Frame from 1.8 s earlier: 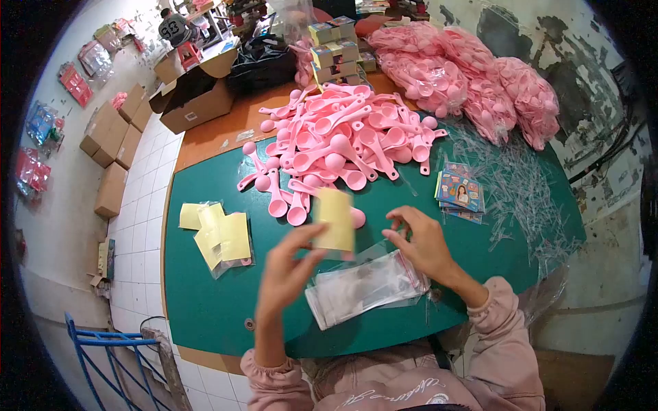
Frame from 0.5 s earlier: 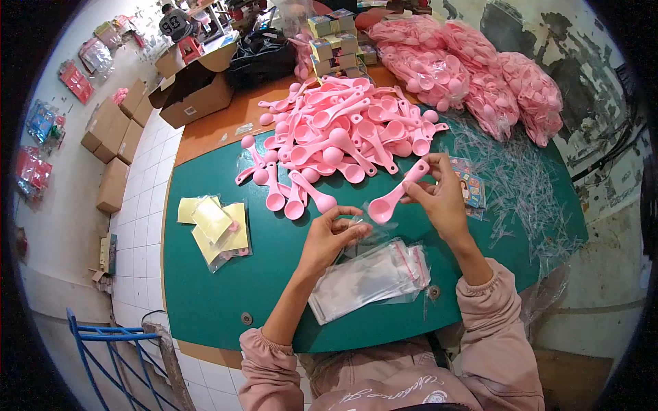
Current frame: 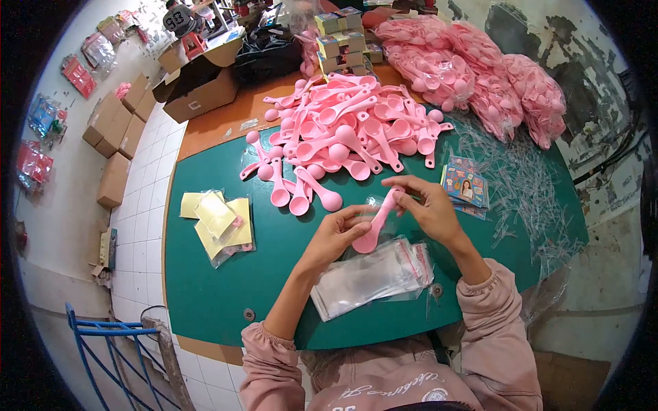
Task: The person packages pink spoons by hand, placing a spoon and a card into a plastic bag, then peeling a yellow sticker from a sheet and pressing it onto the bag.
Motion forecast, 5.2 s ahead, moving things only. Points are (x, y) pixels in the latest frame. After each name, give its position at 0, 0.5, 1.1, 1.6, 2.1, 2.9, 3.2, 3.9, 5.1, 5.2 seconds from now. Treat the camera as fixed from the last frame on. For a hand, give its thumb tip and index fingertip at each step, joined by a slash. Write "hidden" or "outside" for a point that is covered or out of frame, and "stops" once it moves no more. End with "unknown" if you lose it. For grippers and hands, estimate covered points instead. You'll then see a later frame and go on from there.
pink plastic spoon: (377, 222) (347, 253) (353, 251) (358, 263) (354, 264) (349, 270) (354, 276) (377, 227) hidden hidden
clear plastic bag: (365, 231) (355, 241) (359, 231) (366, 244) (366, 251) (366, 259) (367, 263) (372, 227) (369, 219) (367, 219)
printed card with yellow back: (465, 186) (465, 186) (461, 187) (415, 206) (398, 230) (392, 250) (386, 249) (372, 224) (367, 207) (366, 207)
left hand: (369, 221)/(374, 211) (359, 216)/(375, 222) (353, 211)/(375, 214) (368, 227)/(385, 231) (368, 229)/(381, 236) (374, 244)/(383, 242) (376, 248)/(380, 218) (354, 228)/(350, 193) (362, 255)/(354, 221) (359, 251)/(350, 221)
right hand: (396, 194)/(391, 182) (390, 212)/(372, 215) (480, 173)/(481, 162) (433, 193)/(420, 177) (415, 210)/(400, 199) (405, 231)/(394, 220) (384, 247)/(378, 226) (397, 216)/(396, 211) (374, 269)/(374, 252) (372, 269)/(372, 254)

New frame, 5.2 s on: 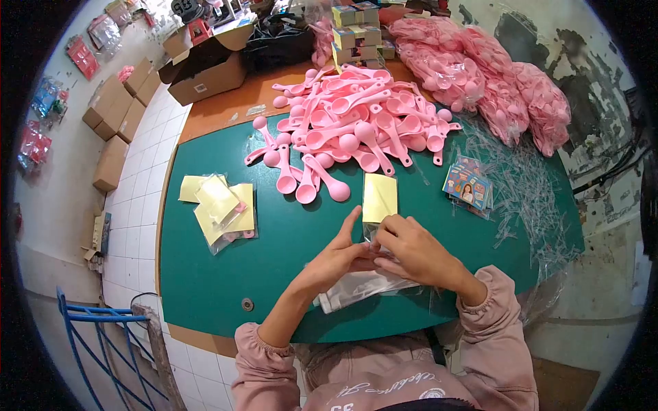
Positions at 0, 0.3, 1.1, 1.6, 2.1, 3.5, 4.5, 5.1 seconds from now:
pink plastic spoon: hidden hidden (391, 229) (398, 217) (397, 225) hidden hidden hidden
clear plastic bag: (379, 210) (378, 209) (379, 210) (383, 202) (379, 204) (229, 213) stops
printed card with yellow back: (380, 197) (378, 199) (379, 199) (383, 193) (379, 197) (227, 212) stops
pink plastic spoon: (394, 139) (394, 139) (394, 139) (394, 139) (394, 139) (424, 185) (422, 186) (408, 198)
clear plastic bag: hidden hidden hidden hidden (370, 270) (362, 248) (366, 228) (364, 234)
left hand: (367, 243)/(358, 212) (364, 242)/(349, 211) (368, 241)/(386, 237) (372, 241)/(374, 226) (373, 234)/(366, 229) (387, 244)/(381, 232) (376, 219)/(372, 207) (375, 220)/(369, 204)
right hand: (380, 261)/(381, 246) (378, 261)/(379, 250) (453, 205)/(455, 187) (405, 226)/(407, 218) (401, 216)/(403, 215) (440, 166)/(443, 158) (444, 171)/(449, 165) (432, 182)/(439, 172)

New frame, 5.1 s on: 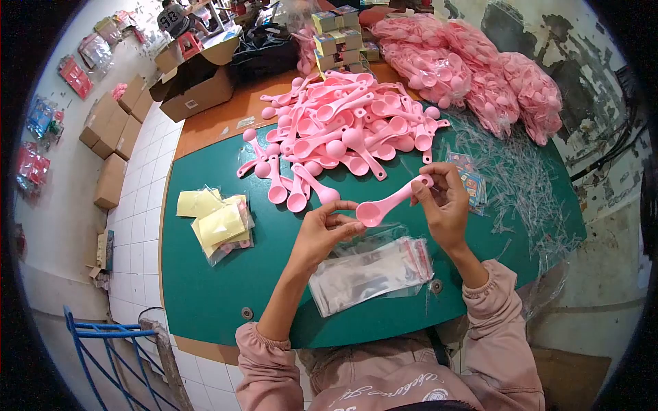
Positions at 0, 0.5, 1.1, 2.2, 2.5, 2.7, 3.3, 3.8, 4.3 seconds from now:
pink plastic spoon: (393, 200) (390, 215) (375, 226) (350, 261) (351, 263) (350, 263) (350, 264) (352, 274) (353, 274)
clear plastic bag: (355, 238) (360, 247) (364, 237) (364, 232) (363, 239) (362, 237) (362, 240) (368, 256) (370, 255)
printed card with yellow back: (470, 185) (470, 185) (470, 185) (469, 180) (414, 196) (406, 213) (412, 198) (391, 243) (378, 250)
left hand: (363, 225)/(358, 209) (372, 234)/(375, 223) (361, 216)/(378, 226) (358, 210)/(375, 213) (366, 215)/(380, 219) (363, 216)/(374, 220) (365, 216)/(375, 221) (375, 227)/(381, 220) (374, 231)/(380, 210)
right hand: (417, 183)/(423, 172) (402, 194)/(407, 177) (398, 201)/(401, 182) (490, 170)/(493, 162) (436, 179)/(431, 170) (425, 187)/(421, 182) (433, 181)/(428, 171) (399, 222)/(397, 210) (400, 231)/(400, 223)

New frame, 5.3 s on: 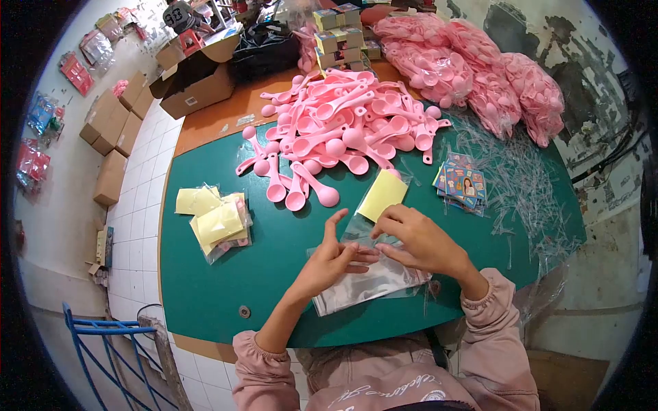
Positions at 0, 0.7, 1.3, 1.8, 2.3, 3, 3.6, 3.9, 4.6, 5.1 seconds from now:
pink plastic spoon: (394, 174) (383, 186) (379, 193) (381, 189) (385, 181) (383, 181) hidden hidden hidden hidden
clear plastic bag: (377, 206) (380, 214) (377, 227) (380, 221) (387, 208) (388, 209) (226, 200) (232, 187) stops
printed card with yellow back: (382, 196) (382, 208) (378, 221) (380, 214) (388, 206) (389, 208) (225, 199) (232, 186) stops
pink plastic spoon: (316, 185) (316, 185) (316, 185) (316, 185) (316, 185) (316, 185) (316, 185) (339, 185) (407, 187) (385, 207)
clear plastic bag: hidden (347, 267) (347, 267) (347, 267) (347, 267) (347, 267) (347, 267) (359, 271) (361, 225) (365, 219)
left hand: (355, 241)/(347, 215) (369, 265)/(347, 212) (363, 249)/(367, 219) (357, 239)/(376, 235) (372, 236)/(367, 229) (377, 231)/(370, 221) (238, 228)/(226, 208) (360, 248)/(352, 237) (366, 214)/(356, 208) (369, 212)/(372, 200)
right hand: (380, 252)/(375, 234) (367, 262)/(372, 252) (406, 275)/(410, 264) (404, 251)/(406, 226) (403, 233)/(405, 231) (409, 223)/(412, 215) (359, 199)/(360, 190) (320, 186)/(315, 166) (420, 167)/(429, 153) (400, 185)/(408, 168)

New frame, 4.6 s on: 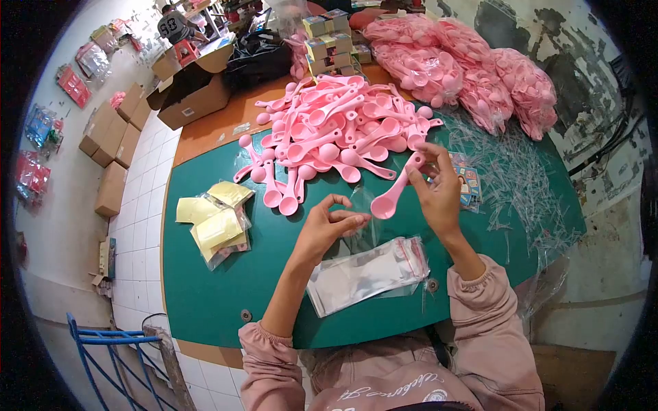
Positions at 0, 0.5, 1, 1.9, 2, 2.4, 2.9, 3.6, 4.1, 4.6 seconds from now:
pink plastic spoon: (398, 187) (378, 208) (339, 241) (348, 253) (349, 253) (350, 258) (354, 272) (361, 222) (364, 231) (359, 233)
clear plastic bag: (355, 226) (359, 220) (353, 217) (362, 228) (363, 230) (363, 242) (368, 258) (360, 218) (345, 217) (339, 219)
printed card with yellow back: (468, 186) (468, 186) (468, 186) (439, 174) (412, 195) (402, 216) (393, 242) (358, 213) (342, 206) (338, 211)
left hand: (360, 215)/(350, 209) (363, 213)/(366, 201) (347, 204)/(362, 209) (354, 210)/(368, 213) (356, 212)/(370, 214) (362, 219)/(372, 222) (377, 240)/(382, 218) (349, 218)/(346, 213) (342, 235)/(346, 220) (332, 269)/(316, 230)
right hand: (410, 166)/(418, 152) (391, 185)/(398, 169) (394, 208)/(369, 192) (462, 169)/(462, 155) (431, 186)/(429, 173) (412, 207)/(408, 196) (395, 241)/(398, 227) (381, 216)/(383, 204) (377, 252)/(364, 225) (349, 279)/(346, 265)

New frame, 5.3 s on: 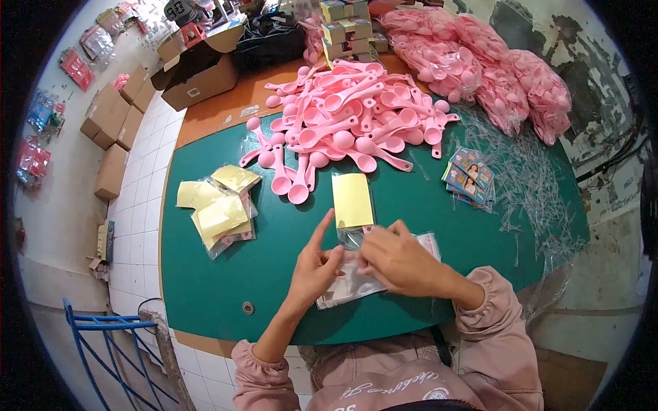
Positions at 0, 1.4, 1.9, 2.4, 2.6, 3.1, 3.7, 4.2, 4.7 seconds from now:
pink plastic spoon: (367, 229) (377, 227) (373, 224) (373, 224) (370, 226) (272, 218) stops
clear plastic bag: (354, 211) (356, 209) (354, 200) (352, 201) (350, 201) (261, 192) stops
printed card with yellow back: (353, 200) (353, 200) (352, 196) (351, 196) (348, 197) (261, 189) stops
pink plastic spoon: (382, 154) (382, 154) (382, 154) (382, 154) (382, 154) (410, 157) (424, 217) (411, 195) (406, 195)
clear plastic bag: hidden hidden (376, 267) (376, 267) (376, 267) (376, 267) (378, 258) (375, 240) (375, 238)
left hand: (341, 249)/(327, 212) (344, 233)/(360, 226) (351, 238)/(344, 230) (345, 232)/(336, 227) (342, 230)/(336, 209) (361, 240)/(353, 222) (384, 243)/(388, 229) (366, 221)/(360, 215) (369, 220)/(366, 204)
right hand: (363, 279)/(364, 266) (392, 233)/(388, 212) (376, 222)/(378, 221) (377, 218)/(378, 210) (380, 213)/(377, 196) (430, 158)/(425, 152) (431, 179)/(425, 172) (432, 173)/(427, 166) (433, 171)/(429, 164)

